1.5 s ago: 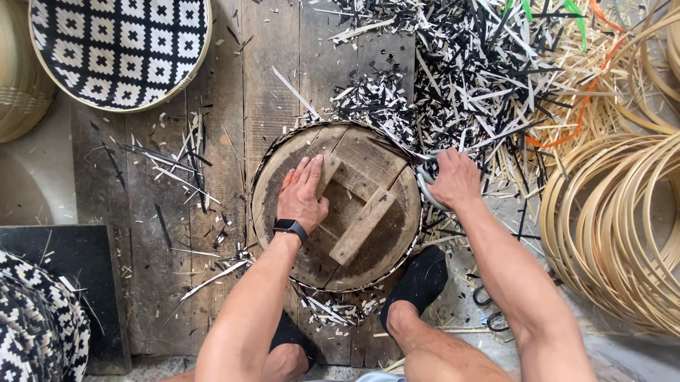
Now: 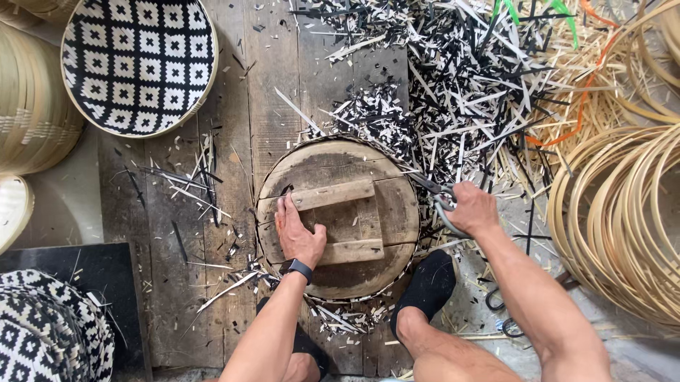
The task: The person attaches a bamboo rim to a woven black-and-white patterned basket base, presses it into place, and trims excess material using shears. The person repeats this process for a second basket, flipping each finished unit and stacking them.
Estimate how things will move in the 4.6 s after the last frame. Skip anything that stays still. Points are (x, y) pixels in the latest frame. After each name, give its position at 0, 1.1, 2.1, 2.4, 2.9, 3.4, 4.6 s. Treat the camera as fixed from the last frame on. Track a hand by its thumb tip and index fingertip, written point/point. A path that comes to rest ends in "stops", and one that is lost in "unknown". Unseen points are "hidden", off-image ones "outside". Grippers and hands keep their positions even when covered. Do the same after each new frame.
grey-handled shears: (438, 194) (424, 182) (422, 186) (414, 176) (419, 177) (410, 163) (456, 209)
left hand: (317, 224)/(285, 192) (315, 223)/(294, 181) (317, 219)/(311, 173) (319, 219)/(313, 173) (315, 215)/(315, 169) (319, 214)/(316, 168) (322, 210)/(317, 170)
right hand: (437, 198)/(455, 194) (424, 190)/(442, 180) (434, 189)/(441, 185) (419, 181)/(434, 171) (419, 187)/(439, 175) (418, 166)/(430, 162) (440, 218)/(452, 219)

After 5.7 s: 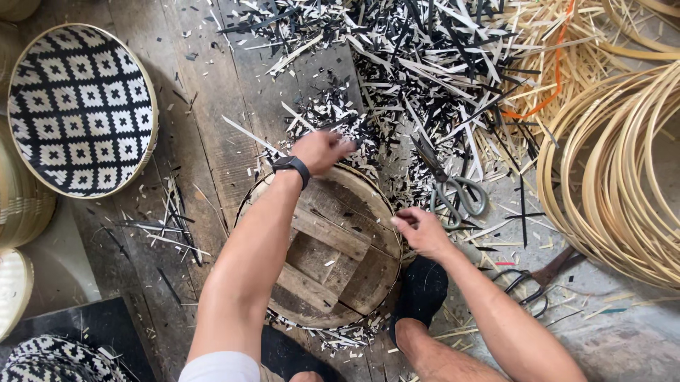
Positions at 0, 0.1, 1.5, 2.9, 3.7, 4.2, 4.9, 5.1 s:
round wooden mold: (324, 244) (326, 245) (317, 246) (319, 203) (322, 200) (231, 227) (284, 196) (307, 226)
black-and-white woven basket with bamboo rim: (321, 244) (323, 245) (316, 247) (318, 204) (320, 203) (180, 233) (218, 199) (203, 219)
left hand: (347, 138)/(347, 137) (351, 171)/(346, 166) (257, 191)/(250, 190) (320, 291)/(318, 290) (296, 277)/(301, 276) (151, 337)/(133, 303) (152, 267)/(149, 222) (127, 264)/(122, 230)
right hand: (393, 222)/(401, 215) (392, 224)/(399, 219) (401, 237)/(411, 221) (398, 226)/(402, 226) (337, 245)/(344, 222) (239, 253)/(245, 223) (272, 234)/(272, 206) (330, 242)/(316, 221)

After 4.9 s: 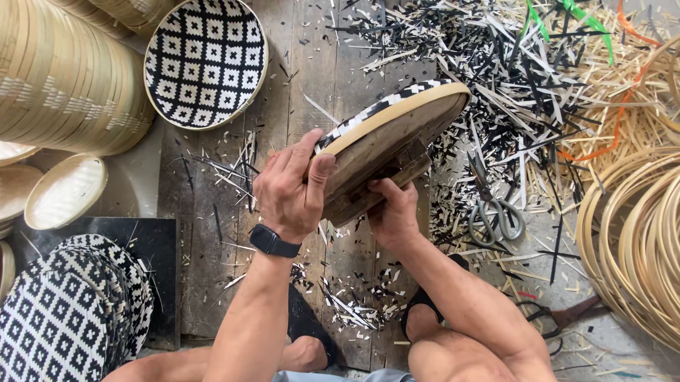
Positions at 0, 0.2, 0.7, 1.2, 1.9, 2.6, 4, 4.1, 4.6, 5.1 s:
round wooden mold: (391, 157) (394, 194) (423, 218) (417, 206) (410, 280) (431, 270) (440, 261) (441, 255) (427, 186) (422, 187)
black-and-white woven basket with bamboo rim: (382, 122) (359, 137) (264, 122) (312, 147) (400, 174) (391, 176) (396, 150) (390, 146) (207, 38) (187, 54)
left hand: (323, 156)/(313, 129) (303, 148)/(288, 131) (161, 119)/(179, 132) (199, 128)/(212, 136) (425, 208)/(418, 179) (380, 285)/(394, 259) (353, 253)/(368, 232) (345, 243)/(359, 226) (240, 118)/(249, 105) (236, 115)/(238, 103)
right hand: (375, 184)/(378, 163) (414, 210)/(400, 193) (442, 212)/(417, 198) (474, 234)/(441, 224) (476, 258)/(468, 255) (473, 256)/(466, 253) (488, 253)/(481, 252) (487, 249)/(481, 250) (488, 238)/(489, 233) (482, 218)/(489, 215)

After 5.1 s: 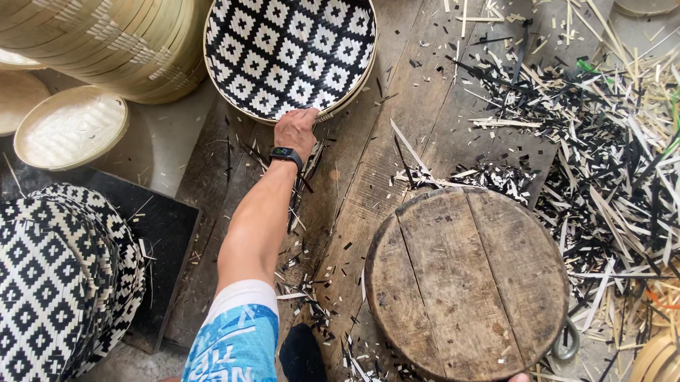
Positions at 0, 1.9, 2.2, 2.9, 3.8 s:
round wooden mold: (465, 283) hidden (467, 279) (461, 269) (446, 261)
black-and-white woven basket with bamboo rim: (290, 45) (295, 63) stops
flat black-and-white woven mat: (32, 297) outside outside (109, 280) (199, 269)
left hand: (304, 125)/(313, 114) (69, 377)/(36, 365) (41, 348)/(39, 348) (216, 315)/(162, 287) outside

